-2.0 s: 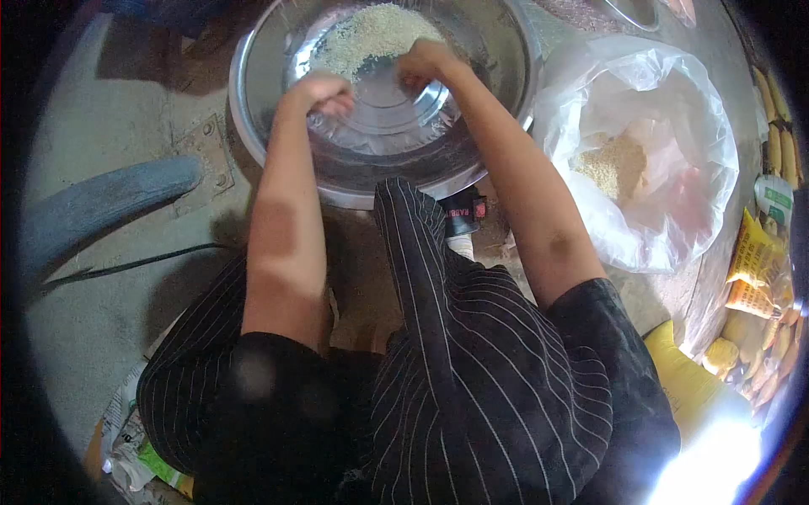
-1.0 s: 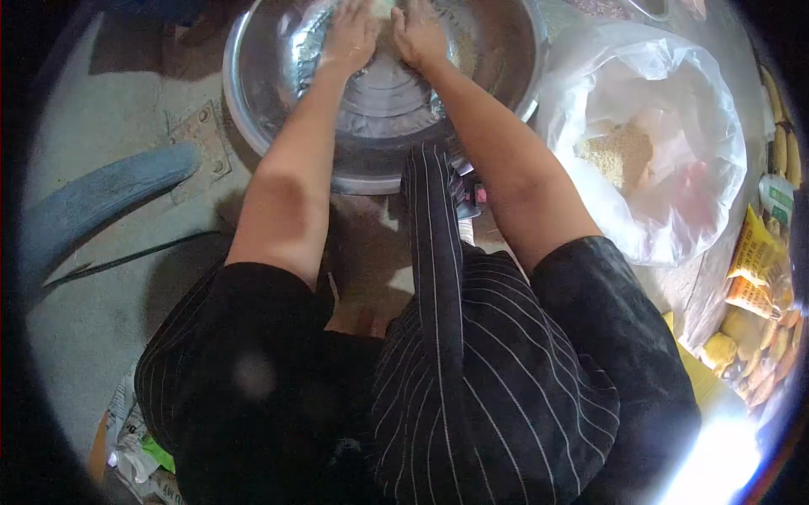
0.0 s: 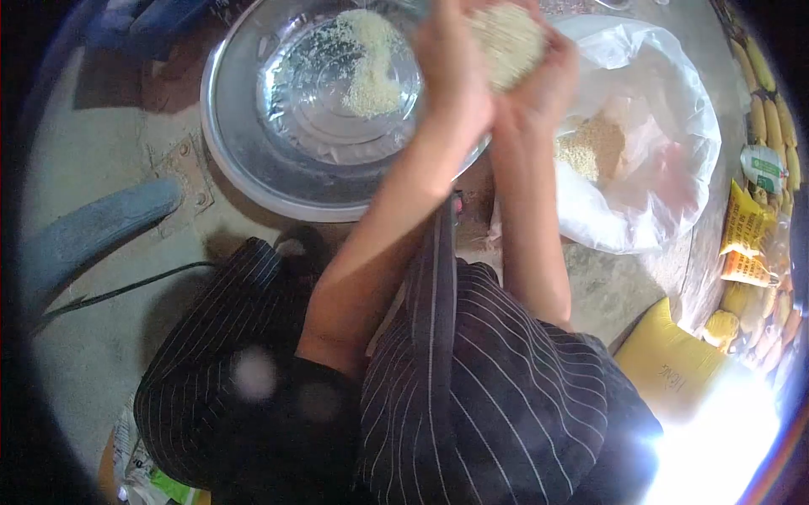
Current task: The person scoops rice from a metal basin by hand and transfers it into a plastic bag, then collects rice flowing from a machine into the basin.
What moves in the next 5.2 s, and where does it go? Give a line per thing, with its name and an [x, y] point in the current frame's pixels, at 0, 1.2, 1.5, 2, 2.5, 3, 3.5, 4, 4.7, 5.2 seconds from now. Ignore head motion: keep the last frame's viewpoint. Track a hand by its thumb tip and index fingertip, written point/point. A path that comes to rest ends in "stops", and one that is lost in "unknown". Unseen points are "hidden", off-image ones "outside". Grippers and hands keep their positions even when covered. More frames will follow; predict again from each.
heap of white rice: [506, 45] [348, 58] [348, 58] [331, 58] [344, 58] [455, 39] [355, 54] stops
left hand: outside [292, 97]/[300, 99] [295, 96]/[295, 94] [324, 71]/[295, 59] [301, 46]/[331, 32] outside [487, 7]/[527, 24] [320, 115]/[329, 133] [306, 108]/[309, 120] [291, 77]/[286, 76]
right hand: [555, 32]/[526, 3] [374, 147]/[372, 153] [359, 34]/[356, 33] [350, 43]/[356, 20] [367, 36]/[332, 37] [506, 20]/[469, 1] [652, 138]/[649, 138] [366, 154]/[372, 154] [384, 115]/[401, 126] [391, 40]/[402, 34]

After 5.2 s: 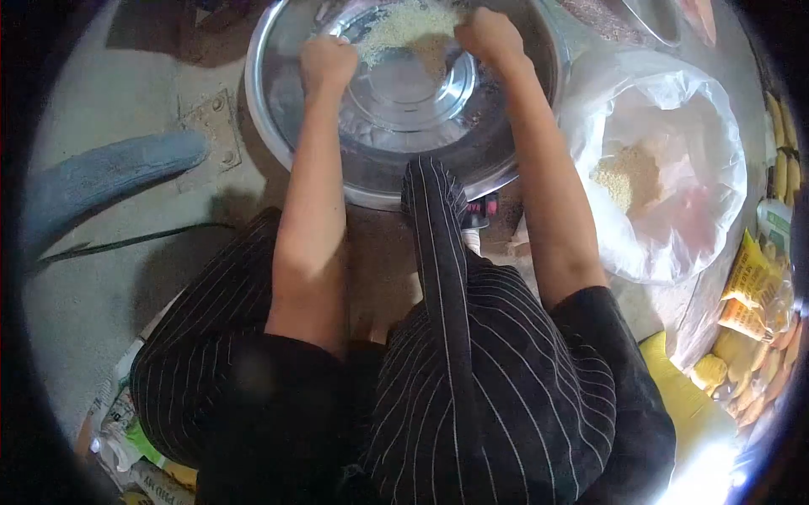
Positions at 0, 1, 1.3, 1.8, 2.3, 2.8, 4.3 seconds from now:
heap of white rice: [411, 30] [402, 18] [409, 32] [419, 31] [418, 41] [584, 74] [405, 24]
left hand: [347, 49]/[340, 47] [405, 28]/[397, 2] [399, 16]/outside [414, 25]/[413, 15] [372, 24]/[411, 14] [543, 3]/[597, 31] [348, 29]/[351, 36]
right hand: [457, 32]/[466, 28] [405, 25]/[411, 7] [419, 10]/outside [427, 17]/[435, 6] [449, 20]/[423, 13] [629, 71]/[601, 35] [462, 22]/[469, 27]

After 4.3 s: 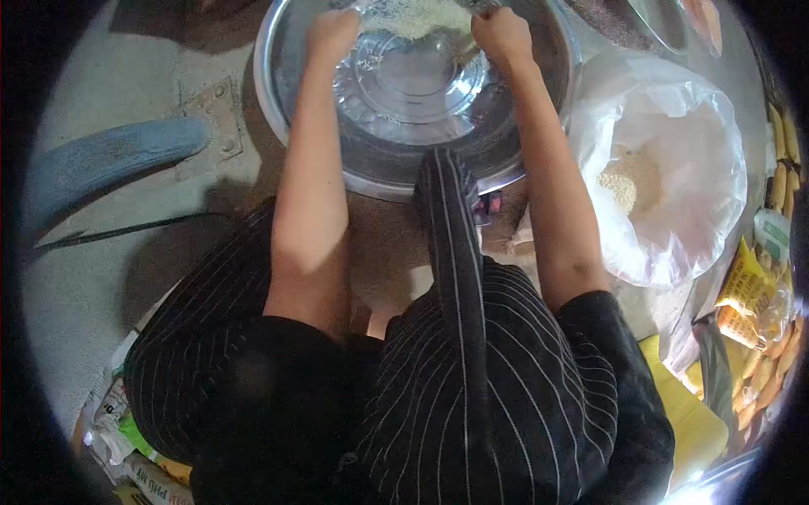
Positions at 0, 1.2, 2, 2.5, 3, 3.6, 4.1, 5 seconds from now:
heap of white rice: [417, 18] hidden [626, 98] [424, 26] [424, 26] [424, 26] [424, 16] [412, 31]
left hand: [358, 20]/[361, 27] [431, 17]/[427, 0] [614, 35]/[638, 68] [548, 7]/[559, 24] [384, 94]/[383, 109] [362, 77]/[360, 94] [399, 23]/outside [364, 13]/[408, 5]
right hand: [475, 19]/[481, 24] [431, 8]/[430, 5] [658, 102]/[644, 73] [682, 162]/[673, 158] [406, 110]/[406, 119] [436, 78]/[439, 93] [453, 12]/outside [443, 15]/[418, 3]

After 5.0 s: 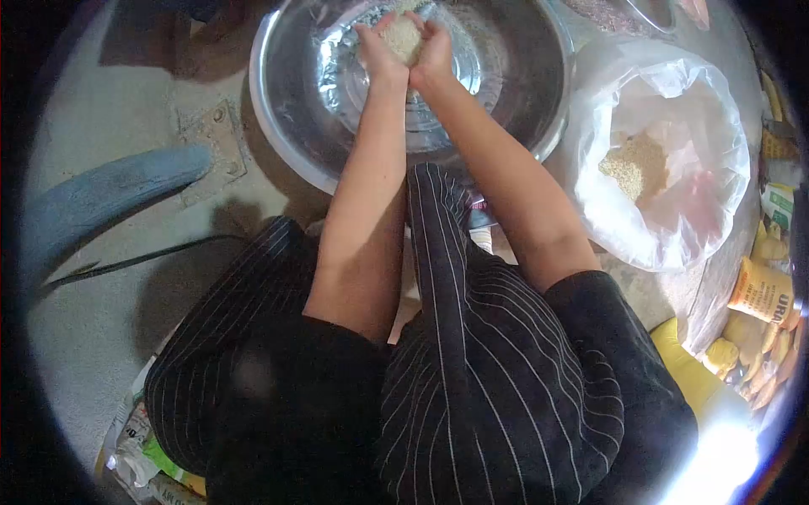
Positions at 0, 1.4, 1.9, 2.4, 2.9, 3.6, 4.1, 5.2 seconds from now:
heap of white rice: [402, 39] [423, 42] [423, 42] [419, 23] [419, 32] [419, 43] [642, 96] [419, 47]
left hand: [353, 25]/[395, 13] [335, 22]/[332, 29] [428, 106]/[363, 49] [418, 37]/outside [412, 26]/[415, 15] [377, 27]/[411, 13] [631, 36]/[670, 76] [560, 46]/[576, 74]
right hand: [431, 20]/[405, 10] [659, 170]/[666, 162] [524, 69]/[524, 51] [427, 48]/[462, 11] [416, 25]/[421, 15] [455, 18]/[428, 11] [689, 109]/[675, 75] [657, 102]/[642, 93]

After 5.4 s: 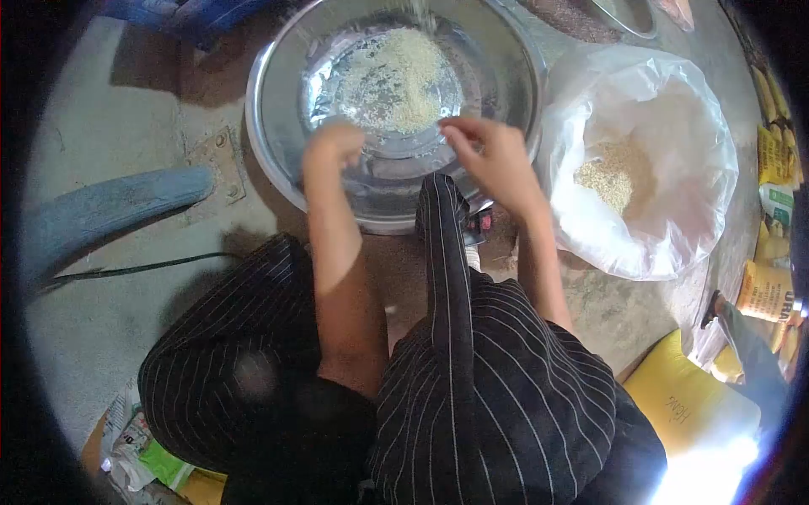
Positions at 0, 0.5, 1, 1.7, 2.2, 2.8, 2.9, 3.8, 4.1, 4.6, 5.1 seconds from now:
large round metal basin: [394, 104] [394, 104] [394, 104] [389, 84] stops
heap of white rice: [404, 78] [404, 78] [404, 78] [391, 71] stops
left hand: [364, 126]/[358, 142] [383, 139]/[367, 152] [394, 141]/[375, 141] [309, 89]/[307, 85] [289, 73]/[296, 69] [295, 63]/[295, 60] [291, 61]/[299, 57] [286, 62]/[292, 59] [285, 61]/[290, 59] [283, 68]/[287, 63] [294, 62]/[293, 60]
right hand: [456, 131]/[455, 126] [462, 125]/[461, 115] [474, 113]/[471, 107] outside outside outside outside outside outside outside outside

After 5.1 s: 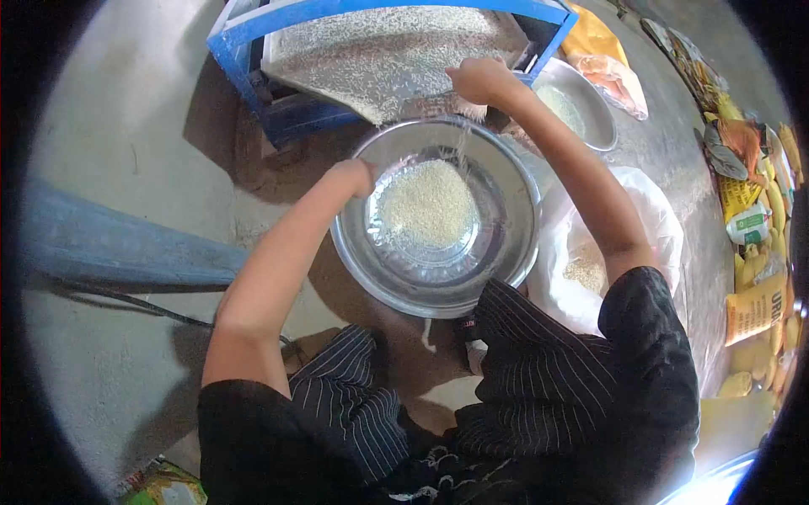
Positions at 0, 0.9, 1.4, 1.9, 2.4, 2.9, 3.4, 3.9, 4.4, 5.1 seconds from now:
right hand: [457, 79]/[456, 78] [348, 62]/[354, 68] [341, 67]/[335, 93] [442, 49]/[445, 46] [455, 67]/[464, 64] [483, 67]/[484, 65] [463, 61]/[467, 50] [439, 85]/[458, 95] [454, 44]/[468, 41] [460, 44]/[475, 46]

